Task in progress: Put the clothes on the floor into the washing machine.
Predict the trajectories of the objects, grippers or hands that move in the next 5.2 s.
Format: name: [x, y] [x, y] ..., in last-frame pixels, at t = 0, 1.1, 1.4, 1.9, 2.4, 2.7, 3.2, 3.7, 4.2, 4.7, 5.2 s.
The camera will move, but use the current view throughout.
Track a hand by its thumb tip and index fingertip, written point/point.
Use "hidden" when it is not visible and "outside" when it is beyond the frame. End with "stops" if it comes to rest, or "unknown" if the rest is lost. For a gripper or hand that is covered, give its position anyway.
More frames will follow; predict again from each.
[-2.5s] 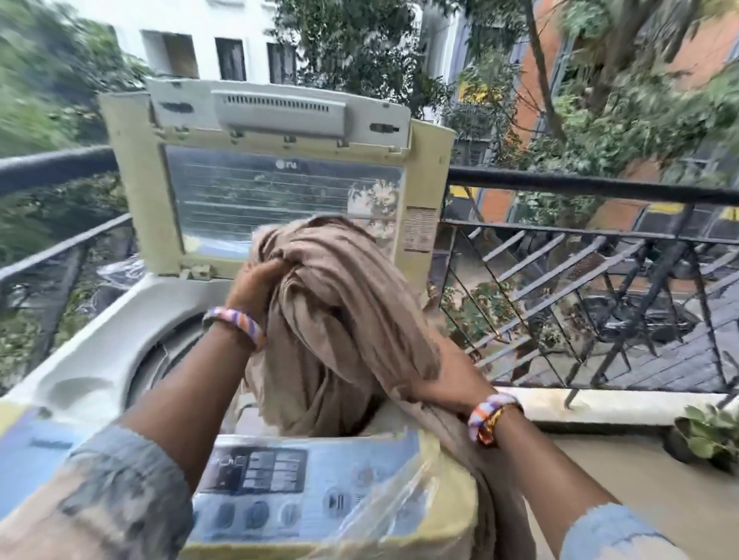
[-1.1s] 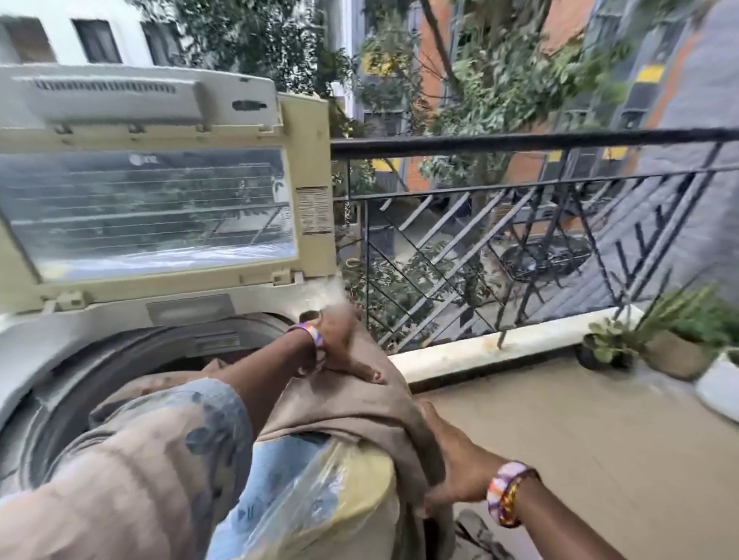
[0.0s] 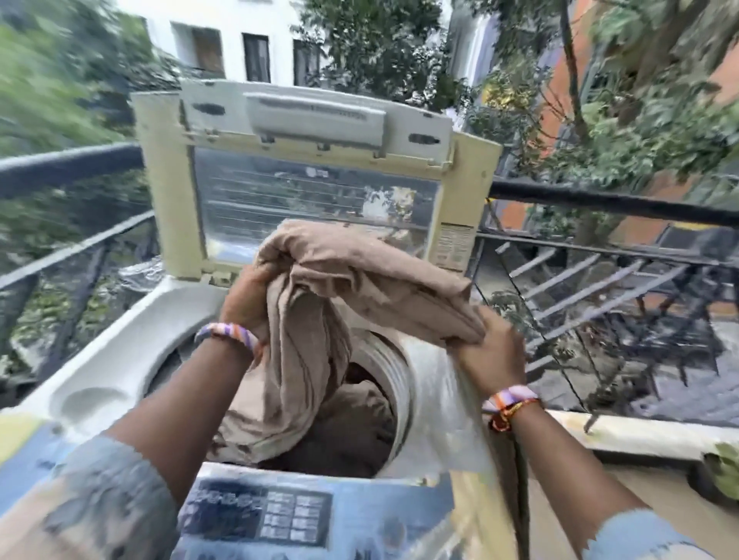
brown cloth: [329, 323] [407, 409] [435, 439] [448, 333] [347, 295] [304, 261] [314, 280] [304, 284] [299, 275] [296, 279] [292, 320]
left hand: [307, 267]/[314, 259] [458, 388]/[431, 318] [459, 422]/[443, 400] [457, 281]/[471, 263] [385, 226]/[348, 150] [297, 152]/[297, 117] [294, 190]/[296, 111] [315, 194]/[281, 177] [319, 158]/[275, 144] [307, 175]/[268, 150] [299, 264]/[300, 238]
right hand: [457, 336]/[456, 326] [485, 426]/[511, 393] [472, 526]/[517, 473] unknown

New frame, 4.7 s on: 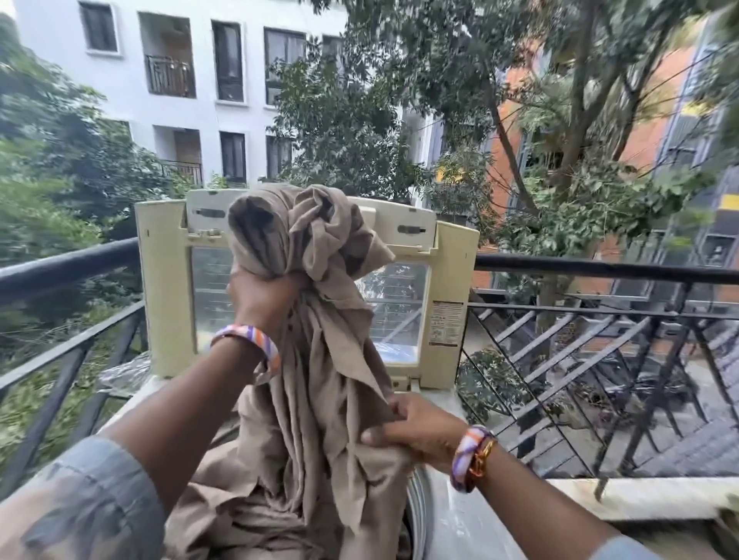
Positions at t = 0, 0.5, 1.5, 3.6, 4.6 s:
brown cloth: [312, 381] [309, 426] outside [424, 547] hidden
left hand: [310, 273]/[269, 251] [306, 360]/[302, 330] outside outside outside
right hand: [360, 436]/[353, 426] [361, 275]/[356, 262] outside/[288, 518] [643, 559]/[629, 558] outside

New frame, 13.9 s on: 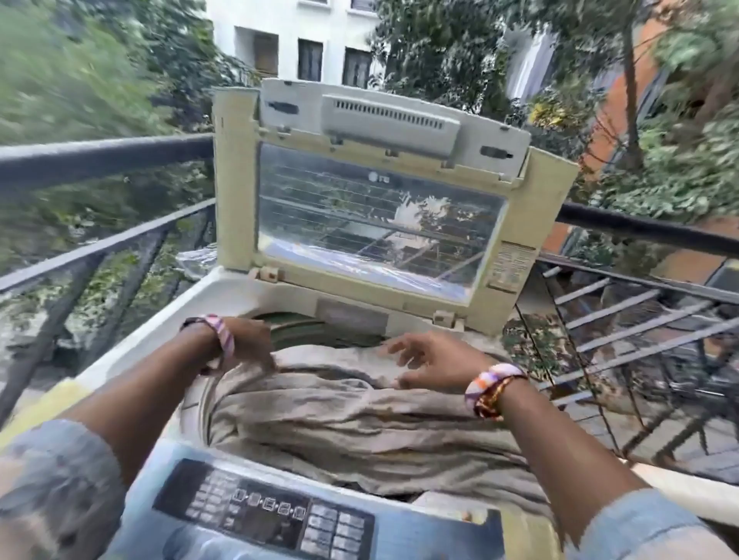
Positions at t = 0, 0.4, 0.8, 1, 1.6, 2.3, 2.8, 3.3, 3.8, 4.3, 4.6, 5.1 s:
light grey cloth: [358, 421] [436, 431] [446, 442] [459, 441] [483, 392] [349, 346] [349, 358] [319, 404] [313, 433] [327, 443] [333, 419] [359, 430]
left hand: [276, 363]/[263, 362] [480, 386]/[474, 344] unknown
right hand: [388, 382]/[383, 348] [555, 436]/[560, 393] outside/[540, 497] outside/[551, 482] [605, 373]/[594, 357] [403, 334]/[429, 253] [468, 323]/[458, 316] [362, 426]/[391, 326] [334, 452]/[342, 377] [344, 474]/[356, 398] [366, 437]/[368, 391] [402, 422]/[408, 405]

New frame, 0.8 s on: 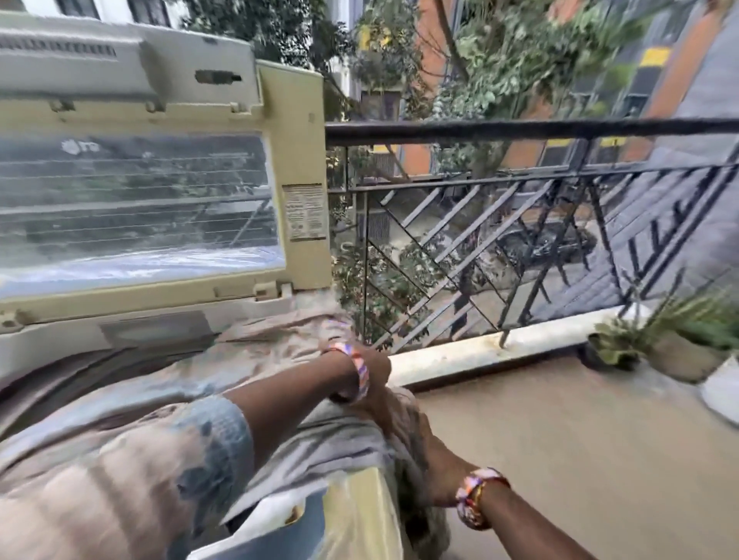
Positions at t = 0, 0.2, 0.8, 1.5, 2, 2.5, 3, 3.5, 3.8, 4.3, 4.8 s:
light grey cloth: [306, 416] [296, 420] [226, 395] outside [41, 425] [63, 485] [138, 488] [179, 480] [167, 456] [146, 482] [146, 482]
right hand: [396, 511]/[413, 416] [388, 497]/[416, 400] [403, 295]/[396, 280] [143, 352]/[162, 231] [261, 295]/[253, 288] [163, 467]/[181, 329] [184, 489]/[179, 398] [221, 495]/[215, 407] [225, 450]/[221, 396] [228, 431]/[242, 404] [299, 371]/[286, 346]

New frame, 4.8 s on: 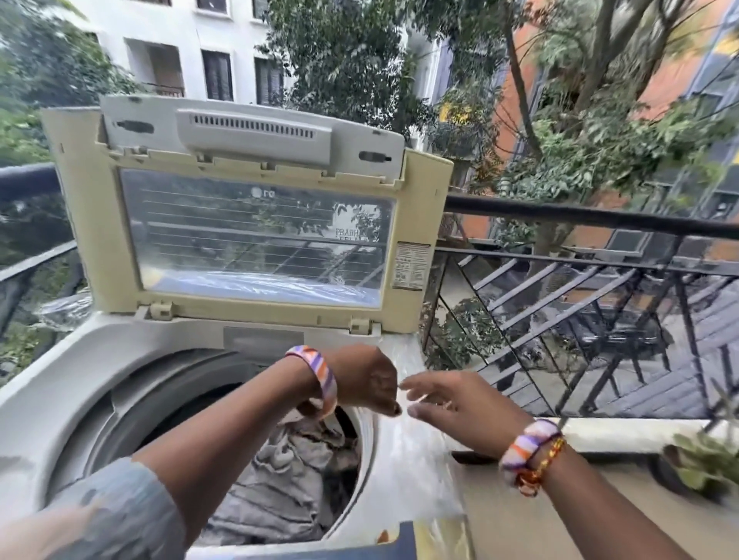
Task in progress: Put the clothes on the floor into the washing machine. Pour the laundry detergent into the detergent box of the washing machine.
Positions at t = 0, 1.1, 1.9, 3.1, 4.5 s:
yellow detergent bowl: hidden outside outside [469, 355] [155, 352]
pink plastic spoon: hidden outside outside [501, 353] [192, 336]
left hand: [401, 403]/[391, 393] outside outside [459, 365]/[439, 362] [162, 367]/[157, 358]
right hand: [405, 403]/[392, 378] outside outside [600, 381]/[574, 391] [270, 355]/[267, 349]

